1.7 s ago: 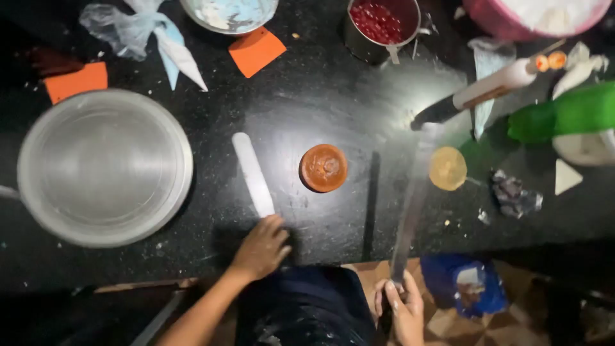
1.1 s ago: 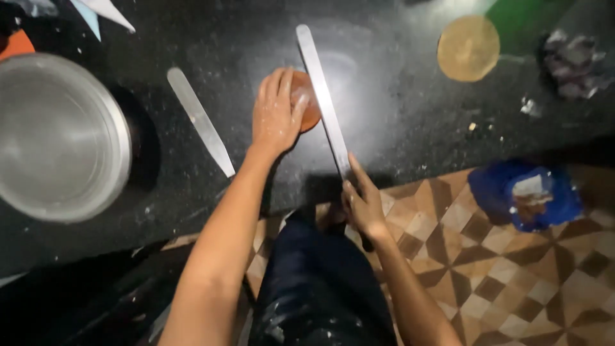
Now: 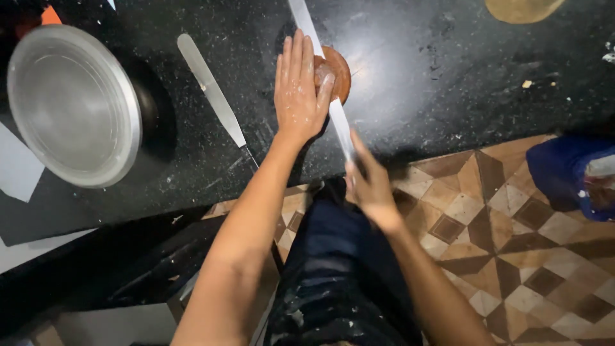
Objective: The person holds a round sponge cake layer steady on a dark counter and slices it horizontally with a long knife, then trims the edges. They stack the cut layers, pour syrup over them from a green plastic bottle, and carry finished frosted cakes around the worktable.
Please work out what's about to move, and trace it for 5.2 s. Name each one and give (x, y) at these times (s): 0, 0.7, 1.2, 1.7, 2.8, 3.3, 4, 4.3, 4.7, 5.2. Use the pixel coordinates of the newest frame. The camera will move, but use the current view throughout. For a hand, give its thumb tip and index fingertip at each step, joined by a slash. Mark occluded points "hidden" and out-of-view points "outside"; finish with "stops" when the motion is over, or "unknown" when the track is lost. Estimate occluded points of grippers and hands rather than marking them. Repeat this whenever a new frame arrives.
long serrated knife: (333, 104) (320, 146) (376, 132) (384, 137) (376, 127) (368, 124) (349, 134) (343, 169) (333, 184) (315, 200)
round sponge cake base: (324, 77) (320, 80) (316, 81) (316, 82) (331, 106) stops
left hand: (329, 80)/(304, 41) (335, 87)/(309, 52) (300, 72)/(277, 56) (323, 141)/(325, 121) (342, 101)/(327, 65) (339, 104)/(324, 74) (337, 104)/(330, 71) (334, 101)/(328, 69) (336, 98)/(328, 70) (339, 144)/(331, 86)
right hand: (347, 166)/(353, 132) (351, 208)/(348, 181) (385, 191)/(395, 158) (389, 193)/(402, 162) (378, 186)/(389, 155) (374, 184)/(384, 152) (355, 186)/(362, 153) (354, 226)/(359, 196) (349, 241)/(351, 212) (350, 251)/(344, 223)

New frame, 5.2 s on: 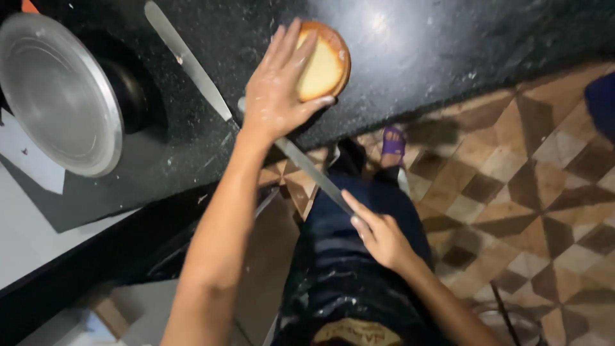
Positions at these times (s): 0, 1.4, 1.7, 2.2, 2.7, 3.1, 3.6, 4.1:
long serrated knife: (312, 170) (363, 82) (368, 132) (348, 133) (338, 144) (335, 163) (346, 185) (466, 163)
round sponge cake base: (317, 63) (322, 70) (319, 71) (322, 77) (321, 72) (320, 70) (309, 74) (309, 74)
round sponge cake layer: hidden (236, 24) (236, 24) (236, 24) (236, 24) (236, 24) outside (211, 27)
left hand: (327, 104)/(307, 35) (332, 65)/(311, 18) (328, 63)/(311, 17) (325, 62)/(311, 20) (321, 58)/(308, 28) (320, 61)/(305, 29) (226, 2)/outside (246, 37)/(236, 2)
right hand: (354, 221)/(347, 191) (374, 152)/(383, 116) (379, 196)/(387, 159) (361, 187)/(366, 156) (356, 199)/(358, 167) (359, 218)/(360, 188) (380, 236)/(375, 204) (441, 223)/(476, 191)

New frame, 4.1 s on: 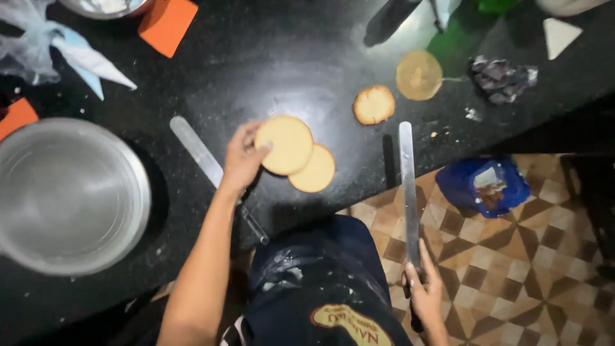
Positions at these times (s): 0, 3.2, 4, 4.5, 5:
long serrated knife: (411, 223) hidden hidden (386, 184) (365, 187)
round sponge cake layer: (284, 145) hidden (327, 91) stops
round sponge cake layer: hidden outside (416, 189) (318, 156) (341, 171)
left hand: (270, 145)/(263, 123) outside (408, 190)/(396, 178) (308, 149)/(292, 131) (346, 164)/(334, 142)

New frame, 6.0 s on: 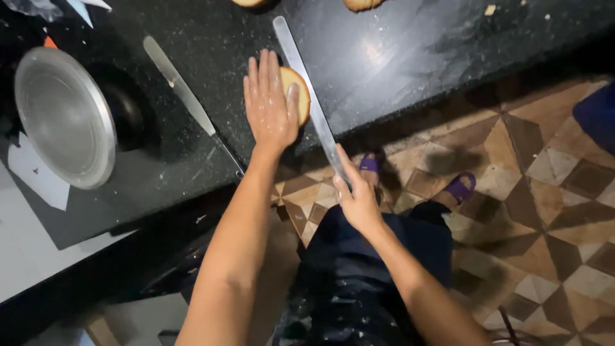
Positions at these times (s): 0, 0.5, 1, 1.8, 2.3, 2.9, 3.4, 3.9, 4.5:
long serrated knife: (319, 117) (328, 119) (314, 122) (329, 158) (322, 111) (315, 134) (307, 162) (309, 185) (390, 201)
round sponge cake layer: (286, 96) (284, 93) (285, 89) (285, 96) (280, 91) (284, 89) (280, 83) stops
thin round sponge cake layer: hidden hidden hidden hidden hidden hidden hidden (271, 74) outside
left hand: (293, 86)/(271, 54) (284, 88)/(251, 64) (285, 83)/(262, 55) (286, 82)/(265, 53) (279, 84)/(249, 57) (281, 80)/(257, 54) (279, 74)/(253, 50) (274, 84)/(258, 74) (283, 96)/(252, 55)
right hand: (334, 178)/(338, 147) (348, 177)/(351, 145) (335, 180)/(336, 147) (350, 215)/(351, 184) (345, 166)/(345, 131) (338, 190)/(338, 157) (327, 209)/(327, 178) (344, 227)/(335, 197) (404, 250)/(406, 223)

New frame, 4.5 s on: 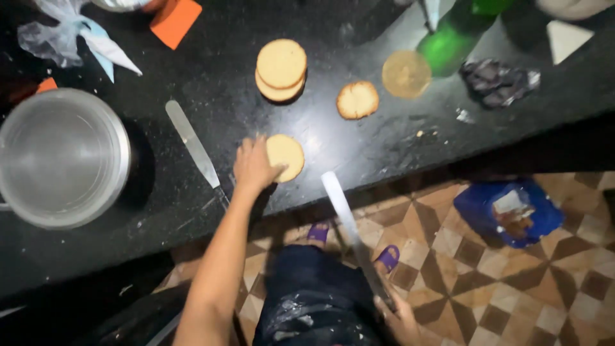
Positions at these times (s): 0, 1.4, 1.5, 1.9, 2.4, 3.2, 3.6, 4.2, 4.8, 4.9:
long serrated knife: (361, 255) (366, 71) (366, 58) stops
round sponge cake layer: (279, 82) (279, 82) (279, 82) (279, 82) (279, 82) (277, 69) (277, 71) (274, 69) (282, 82) (281, 83)
round sponge cake layer: (282, 158) outside hidden hidden hidden hidden hidden hidden hidden hidden
thin round sponge cake layer: (282, 63) (282, 63) (282, 63) (282, 63) (282, 63) (281, 70) (281, 72) (312, 78) (298, 89) (299, 94)
right hand: (372, 298)/(374, 273) outside outside (423, 179)/(416, 163) (319, 65)/(328, 49) (293, 67)/(298, 57) (295, 67)/(300, 57) (325, 74)/(327, 67) (307, 77)/(306, 71) (307, 83)/(306, 77)

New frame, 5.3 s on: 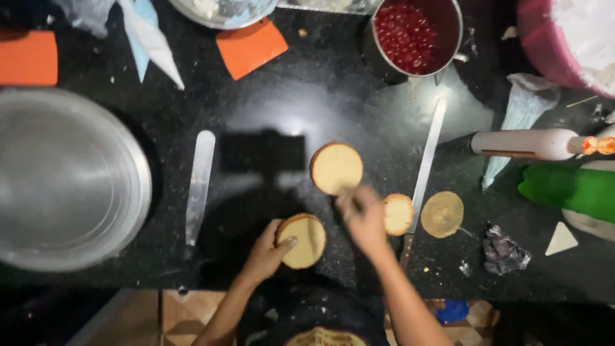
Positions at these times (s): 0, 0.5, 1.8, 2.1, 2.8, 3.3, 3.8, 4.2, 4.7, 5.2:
round sponge cake layer: (300, 236) (273, 257) (268, 257) (264, 258) (310, 210) (311, 207) (337, 123) (319, 160) (314, 168) (308, 178)
round sponge cake layer: (338, 169) (315, 185) (308, 204) (308, 204) (308, 204) (306, 204) (332, 127) (333, 119) stops
thin round sponge cake layer: (301, 242) (270, 264) (266, 266) (254, 279) (243, 272) (251, 263) (254, 263) (254, 261) (283, 225) (251, 259)
left hand: (296, 239)/(292, 224) (266, 259)/(267, 233) (264, 268)/(261, 245) (244, 287)/(244, 271) (237, 270)/(234, 256) (243, 265)/(245, 253) (245, 262)/(248, 254) (246, 257)/(247, 249) (275, 218)/(280, 204) (248, 253)/(251, 245)
right hand: (343, 196)/(348, 186) (342, 168)/(354, 144) (307, 228)/(310, 213) (273, 258)/(274, 229) (319, 203)/(325, 185) (317, 203)/(327, 185) (345, 125)/(354, 107) (334, 154)/(342, 140) (323, 174)/(333, 148) (323, 187)/(331, 165)

